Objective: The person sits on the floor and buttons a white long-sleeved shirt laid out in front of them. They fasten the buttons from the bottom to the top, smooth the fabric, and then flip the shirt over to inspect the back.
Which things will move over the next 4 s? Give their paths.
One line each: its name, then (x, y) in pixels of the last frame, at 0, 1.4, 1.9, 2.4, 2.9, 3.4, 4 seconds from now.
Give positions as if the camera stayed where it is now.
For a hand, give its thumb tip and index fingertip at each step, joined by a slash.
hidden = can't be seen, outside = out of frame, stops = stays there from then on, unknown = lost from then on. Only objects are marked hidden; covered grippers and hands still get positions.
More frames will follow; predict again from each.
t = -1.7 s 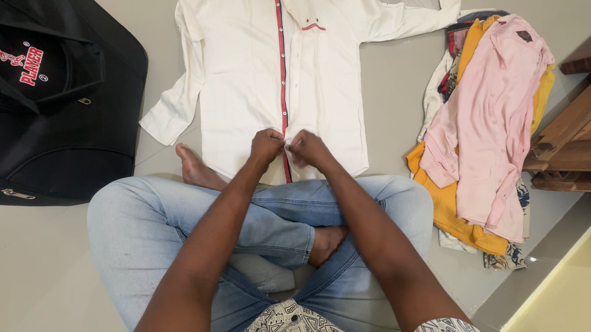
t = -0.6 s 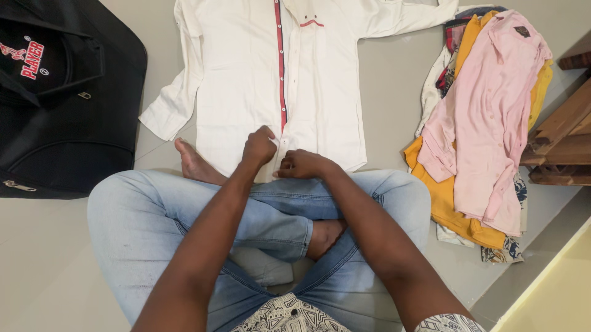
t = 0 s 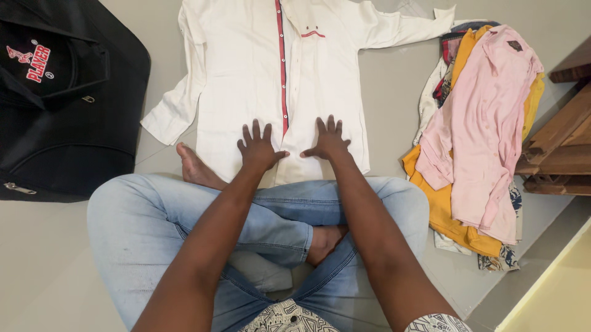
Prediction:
left hand: (289, 154)/(269, 124) (280, 126)/(279, 127) (283, 128)/(281, 127) (282, 125)/(279, 125) (280, 123)/(271, 117) (277, 124)/(274, 120) (278, 120)/(280, 118)
right hand: (301, 159)/(320, 118) (290, 131)/(297, 121) (290, 130)/(293, 127) (287, 125)/(284, 130) (286, 124)/(282, 127) stops

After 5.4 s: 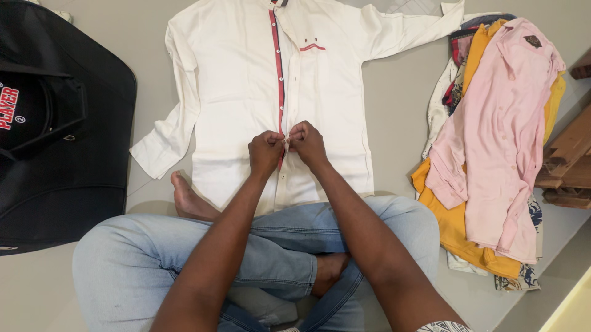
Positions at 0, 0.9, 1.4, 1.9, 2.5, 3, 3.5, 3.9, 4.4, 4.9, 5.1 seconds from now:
left hand: (282, 140)/(282, 138) (282, 137)/(281, 138) (281, 136)/(280, 137) (281, 136)/(279, 136) (280, 137)/(279, 136) (281, 137)/(279, 136) (281, 140)/(277, 139) (276, 137)/(270, 132) (285, 156)/(277, 154) (273, 155)/(273, 157) (273, 155)/(273, 155)
right hand: (289, 139)/(292, 134) (285, 140)/(291, 137) (285, 140)/(286, 138) (287, 139)/(286, 137) (288, 143)/(288, 137) (288, 141)/(288, 136) (277, 181)/(287, 171) (296, 155)/(302, 154) (310, 144)/(328, 115) (280, 175)/(290, 164) (283, 170)/(290, 168)

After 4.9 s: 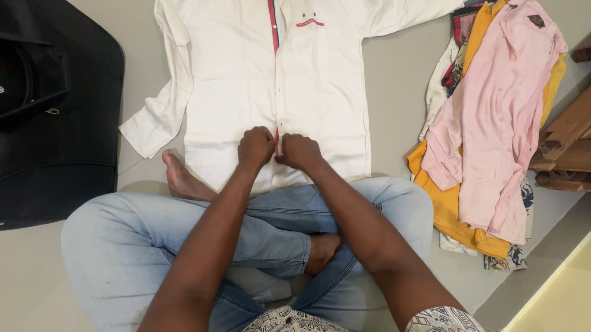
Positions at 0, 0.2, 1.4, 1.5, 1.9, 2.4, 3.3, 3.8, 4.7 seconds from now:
white long-sleeved shirt with red trim: (276, 81) (276, 82) (275, 81) (276, 81) (281, 85) (282, 93) (285, 98) stops
left hand: (270, 139)/(270, 142) (271, 139)/(271, 140) (283, 134)/(275, 138) (285, 142)/(276, 140) (292, 147)/(258, 110) (295, 146)/(258, 106) (294, 157)/(257, 111) (277, 116)/(274, 111) (278, 119)/(281, 118)
right hand: (277, 160)/(287, 149) (281, 155)/(288, 153) (287, 151)/(297, 149) (298, 136)/(306, 134) (309, 127)/(339, 91) (315, 118)/(337, 91) (298, 133)/(321, 96) (291, 120)/(295, 112) (291, 125)/(295, 120)

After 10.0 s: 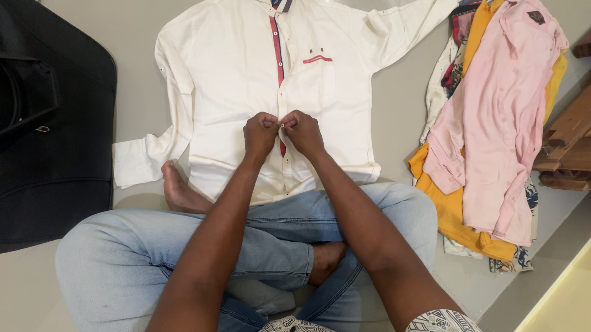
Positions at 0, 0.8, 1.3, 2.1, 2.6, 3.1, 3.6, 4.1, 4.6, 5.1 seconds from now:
white long-sleeved shirt with red trim: (280, 103) (279, 102) (280, 102) (281, 104) (280, 103) (278, 111) (277, 115) (273, 115) (273, 116) (273, 123)
left hand: (278, 122)/(276, 123) (278, 121)/(275, 120) (277, 121)/(273, 119) (276, 127)/(273, 127) (274, 123)/(270, 119) (287, 161)/(245, 123) (289, 148)/(249, 110) (255, 120)/(223, 95) (288, 150)/(254, 110) (269, 123)/(267, 120)
right hand: (284, 128)/(284, 123) (289, 127)/(291, 126) (281, 137)/(290, 137) (282, 132)/(287, 130) (295, 119)/(295, 117) (298, 154)/(321, 110) (290, 134)/(314, 98) (324, 103)/(345, 88) (295, 141)/(316, 103) (272, 137)/(281, 123)

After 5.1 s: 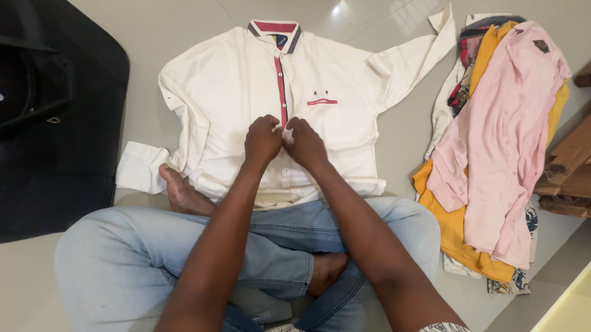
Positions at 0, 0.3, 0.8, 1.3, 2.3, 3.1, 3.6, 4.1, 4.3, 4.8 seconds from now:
left hand: (278, 126)/(276, 123) (275, 123)/(277, 124) (285, 137)/(283, 136) (285, 132)/(283, 131) (285, 129)/(282, 127) (285, 129)/(284, 127) (283, 129)/(284, 126) (283, 130)/(283, 128) (283, 129)/(283, 127) (286, 125)/(284, 127)
right hand: (281, 140)/(290, 127) (288, 134)/(291, 124) (294, 133)/(299, 128) (296, 132)/(291, 131) (291, 128)/(295, 122) (292, 127)/(297, 122) (292, 126)/(296, 122) (292, 125)/(296, 121) (292, 125)/(296, 120) (288, 127)/(295, 123)

